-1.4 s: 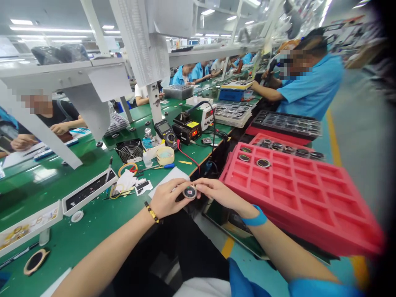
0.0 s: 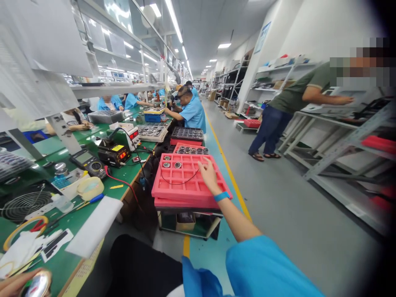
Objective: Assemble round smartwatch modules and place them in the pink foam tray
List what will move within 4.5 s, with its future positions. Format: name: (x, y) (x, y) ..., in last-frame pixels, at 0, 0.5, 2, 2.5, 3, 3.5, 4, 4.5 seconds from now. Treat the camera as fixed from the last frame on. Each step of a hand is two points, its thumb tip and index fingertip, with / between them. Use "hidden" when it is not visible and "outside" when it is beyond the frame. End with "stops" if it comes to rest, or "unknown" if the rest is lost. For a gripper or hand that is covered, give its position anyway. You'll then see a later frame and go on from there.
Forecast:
round smartwatch module: (59, 253) outside outside outside outside outside outside outside
thin charging cable: (178, 183) (173, 191) hidden hidden hidden hidden hidden hidden
right hand: (199, 162)/(202, 160) (4, 285)/(15, 280) outside outside outside outside outside outside

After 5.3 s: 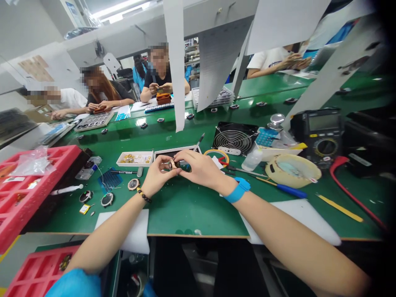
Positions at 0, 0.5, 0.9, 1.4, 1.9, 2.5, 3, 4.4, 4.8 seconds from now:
round watch back cover: (177, 163) (194, 173) stops
black tweezers: hidden (186, 174) (186, 174) (194, 178) (199, 178) (197, 153) (200, 145) stops
right hand: (179, 169)/(176, 161) (195, 182)/(198, 177) (206, 162)/(205, 160) (199, 180)/(202, 180) (200, 176)/(190, 160) (192, 147)/(195, 151) (191, 147)/(193, 145) (188, 151)/(190, 152) (187, 150)/(190, 151)

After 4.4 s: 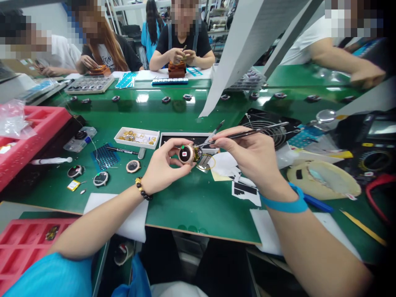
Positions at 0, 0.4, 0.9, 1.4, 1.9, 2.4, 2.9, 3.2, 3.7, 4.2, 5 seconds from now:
black tweezers: (230, 137) (231, 135) (233, 138) (235, 139) (236, 142) (237, 143) (242, 136) (242, 138) (216, 140) (212, 141) (206, 148)
left hand: (193, 165)/(192, 145) (194, 165)/(192, 145) (194, 163)/(189, 143) (194, 163)/(189, 143) (194, 163)/(189, 143) (194, 164)/(189, 144) (193, 163)/(189, 143) (192, 164)/(189, 143) (192, 165)/(190, 146) (194, 161)/(183, 144) (198, 167)/(195, 150)
right hand: (216, 138)/(213, 139) (216, 136)/(212, 138) (216, 140)/(213, 140) (212, 143)/(210, 142) (209, 146)/(210, 143) (209, 147)/(209, 144) (218, 140)/(215, 136) (212, 143)/(212, 142) (204, 145)/(201, 147) (198, 147)/(199, 153) (192, 155)/(195, 159)

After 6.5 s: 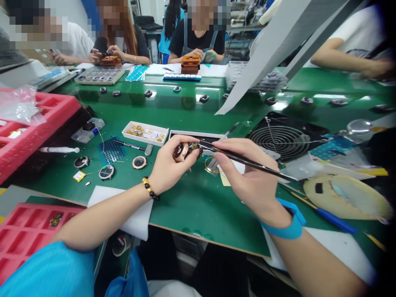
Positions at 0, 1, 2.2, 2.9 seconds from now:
black tweezers: (240, 158) (243, 165) (246, 149) (237, 149)
right hand: (217, 159)/(213, 147) (215, 160)/(210, 152) (223, 148)/(215, 143) (226, 148)/(213, 145)

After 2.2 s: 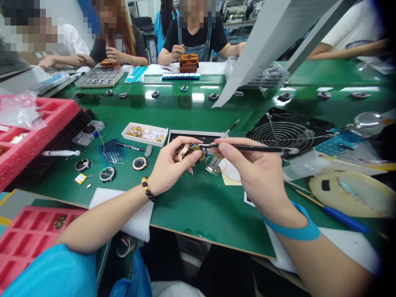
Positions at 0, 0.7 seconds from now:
black tweezers: (246, 148) (236, 147)
left hand: (204, 153)/(202, 145) (200, 151)/(194, 147)

